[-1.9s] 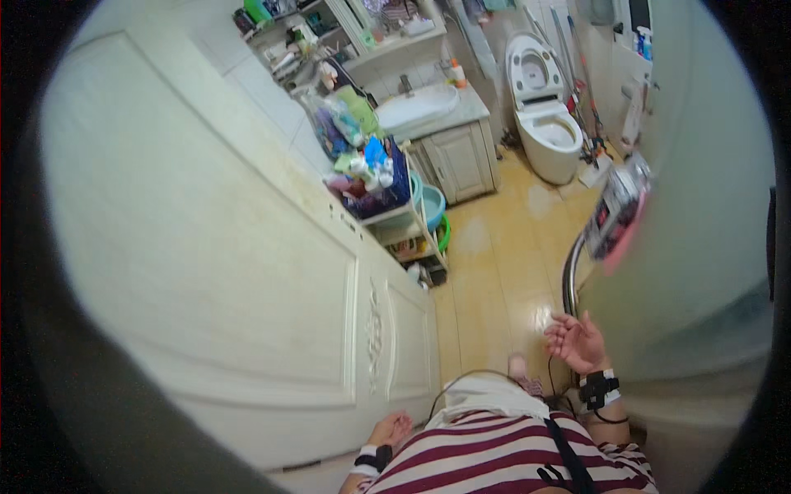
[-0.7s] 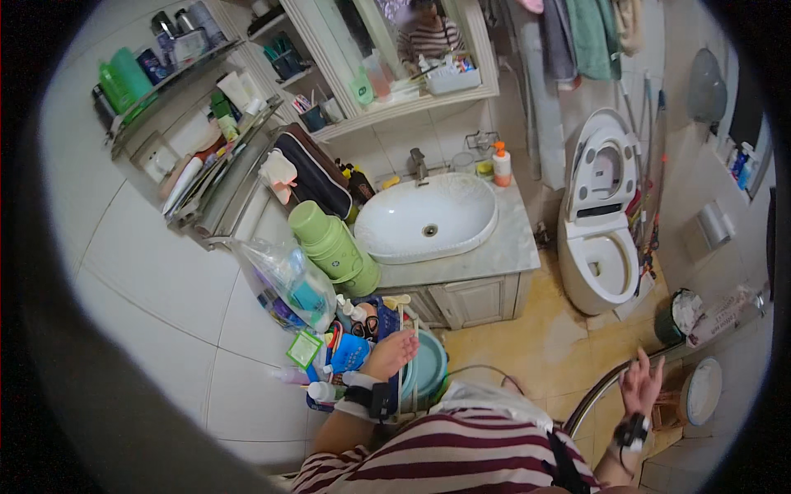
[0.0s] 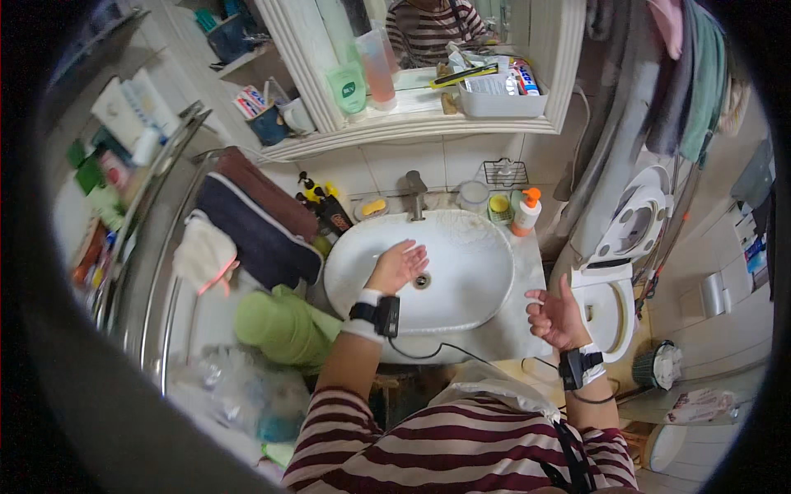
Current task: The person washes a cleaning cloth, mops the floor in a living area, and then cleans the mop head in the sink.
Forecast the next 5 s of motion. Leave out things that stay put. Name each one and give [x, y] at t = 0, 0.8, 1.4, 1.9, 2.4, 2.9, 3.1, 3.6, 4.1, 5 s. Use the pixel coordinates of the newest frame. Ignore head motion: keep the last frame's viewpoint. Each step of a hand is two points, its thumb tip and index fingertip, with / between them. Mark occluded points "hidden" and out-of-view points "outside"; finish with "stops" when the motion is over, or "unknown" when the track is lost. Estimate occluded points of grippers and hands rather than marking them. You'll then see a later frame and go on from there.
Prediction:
navy towel with white trim: [257, 235] [257, 235] [257, 235] [257, 235] [257, 235] [257, 235] [257, 235] [257, 235] [257, 235] [275, 241]
left hand: [408, 243]/[413, 246] [414, 189]/[426, 199] [410, 249]/[416, 248] [417, 248]/[425, 253] [423, 254]/[429, 253] [402, 244]/[416, 240] [416, 248]/[428, 249] [405, 239]/[413, 235] [427, 243]/[441, 240] [314, 266]/[310, 248]
right hand: [565, 274]/[531, 298] [415, 269]/[417, 269] [413, 266]/[407, 263] [423, 260]/[415, 261] [420, 258]/[411, 258] [411, 257]/[407, 255] [429, 233]/[431, 228] [432, 225]/[426, 198] [440, 246]/[437, 247] [325, 258]/[313, 216]

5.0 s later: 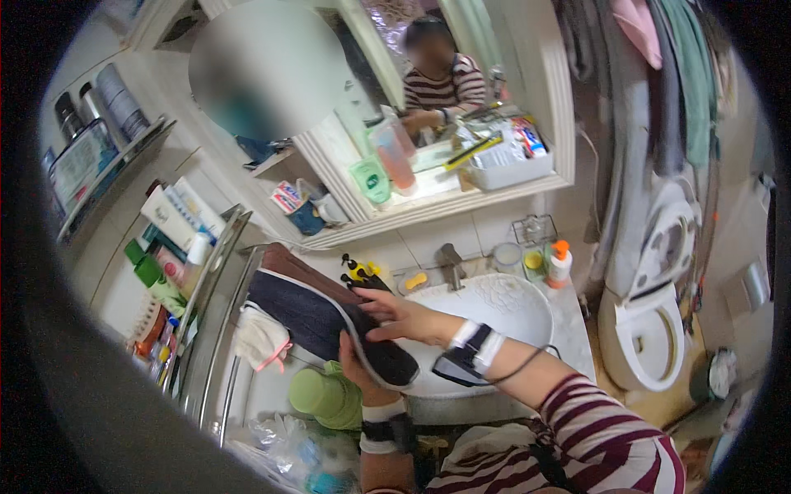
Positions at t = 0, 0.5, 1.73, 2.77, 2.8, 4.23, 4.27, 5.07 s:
flat mop with silver and white handle: hidden hidden [723, 266] [706, 249] [702, 252] hidden hidden hidden
left hand: [361, 343]/[356, 327] [322, 323]/[333, 310] [384, 350]/[386, 345] [665, 156]/[663, 153] [664, 156]/[661, 154] unknown
right hand: [369, 337]/[356, 300] [329, 325]/[339, 301] [671, 426]/[672, 417] outside outside outside outside unknown

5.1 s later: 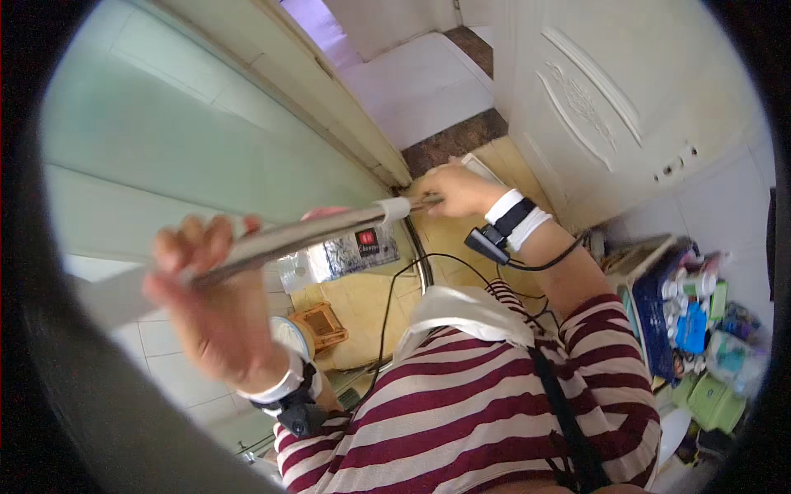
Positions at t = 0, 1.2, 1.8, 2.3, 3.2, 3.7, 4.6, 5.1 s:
flat mop with silver and white handle: [395, 209] [398, 95] [387, 66] [358, 49] [303, 35] [296, 29] [291, 14] [294, 0]
left hand: [147, 275]/[179, 266] [338, 15]/[320, 19] [400, 25]/[379, 23] [373, 4]/[361, 4] [279, 8]/[278, 13] [261, 15]/[258, 22] [256, 8]/[253, 12] outside
right hand: [435, 214]/[429, 199] [385, 107]/[384, 101] [383, 93]/[386, 91] [362, 79]/[358, 78] [311, 56]/[307, 59] [302, 49]/[299, 52] [290, 25]/[290, 23] [284, 7]/[286, 6]

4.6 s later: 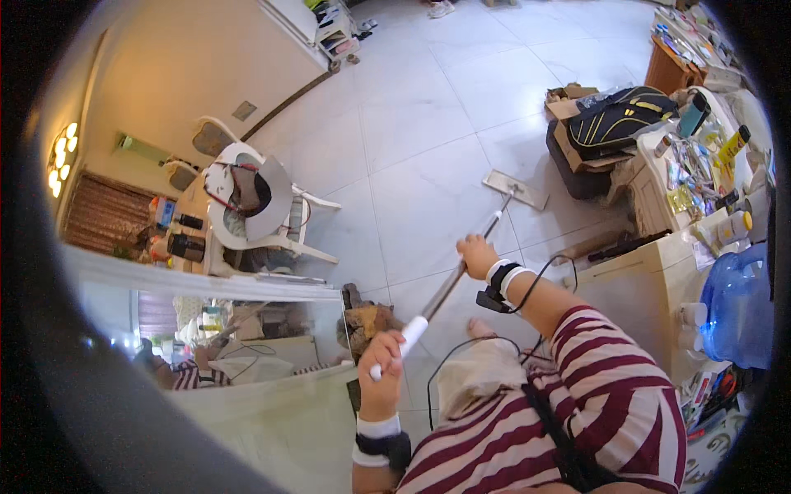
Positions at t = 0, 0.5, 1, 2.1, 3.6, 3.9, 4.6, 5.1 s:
flat mop with silver and white handle: [470, 253] [457, 137] [449, 70] [473, 7] outside outside outside outside
left hand: [403, 363]/[386, 372] [368, 165]/[362, 178] [370, 65]/[366, 76] outside outside outside outside outside
right hand: [461, 275]/[457, 262] [430, 174]/[434, 170] [426, 113]/[427, 109] [447, 25]/[448, 25] outside outside outside outside

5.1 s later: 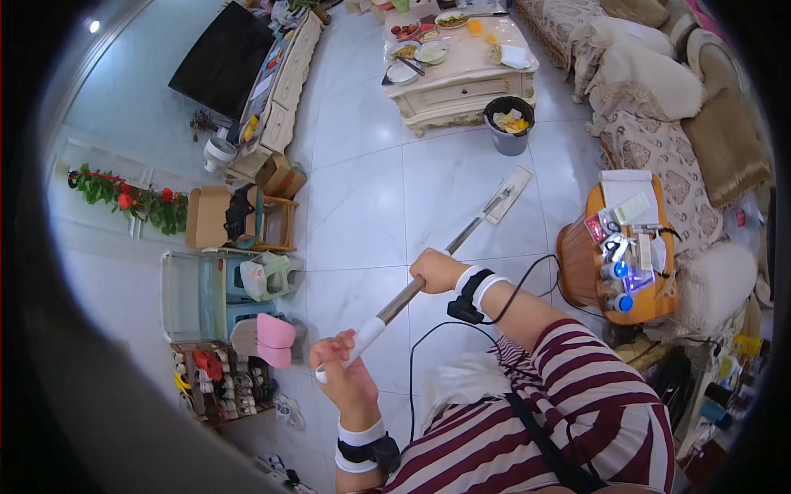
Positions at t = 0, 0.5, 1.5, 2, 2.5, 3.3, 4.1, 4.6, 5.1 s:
flat mop with silver and white handle: [446, 253] [402, 208] [328, 189] [310, 178] [324, 139] [295, 219] [359, 346] [272, 375] [310, 412]
left hand: [320, 349]/[335, 354] [312, 288]/[318, 288] [240, 249]/[261, 267] [228, 238]/[244, 242] [281, 165]/[285, 168] [270, 231]/[287, 234] [319, 241]/[329, 256] [255, 296]/[245, 327] [456, 336]/[463, 332]
right hand: [418, 283]/[421, 281] [390, 245]/[392, 243] [343, 243]/[342, 241] [329, 221]/[329, 218] [354, 158]/[351, 150] [336, 229]/[333, 232] [408, 342]/[400, 356] [270, 338]/[281, 340] [292, 376]/[295, 370]

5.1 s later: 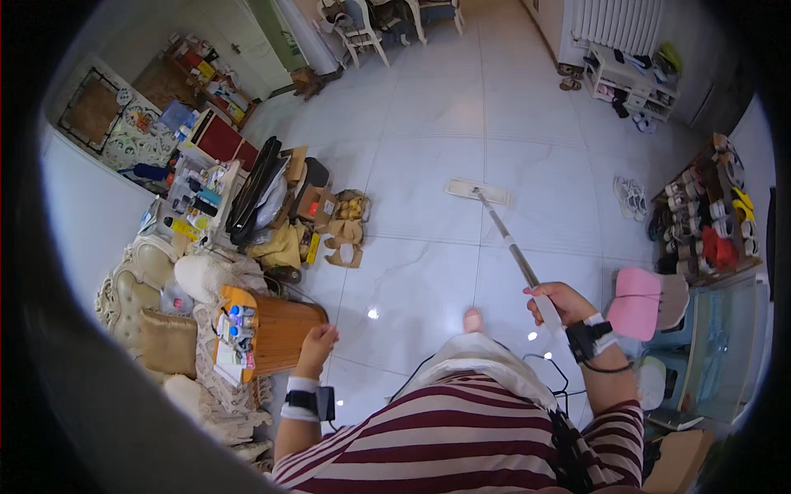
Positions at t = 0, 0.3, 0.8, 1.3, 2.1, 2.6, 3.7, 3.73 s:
flat mop with silver and white handle: [509, 241] [510, 206] [528, 162] [482, 119] [590, 253] [476, 281] [446, 383] [435, 387]
left hand: [335, 327]/[336, 327] [354, 288]/[358, 289] [392, 287]/[395, 288] [447, 340]/[449, 340] [456, 385]/[456, 382] [485, 426]/[486, 423] outside outside
right hand: [533, 291]/[532, 298] [541, 264]/[540, 264] [578, 200]/[577, 191] [523, 146]/[520, 145] [685, 259]/[663, 244] [560, 263]/[543, 255] [537, 339]/[510, 333] [520, 346]/[495, 340]

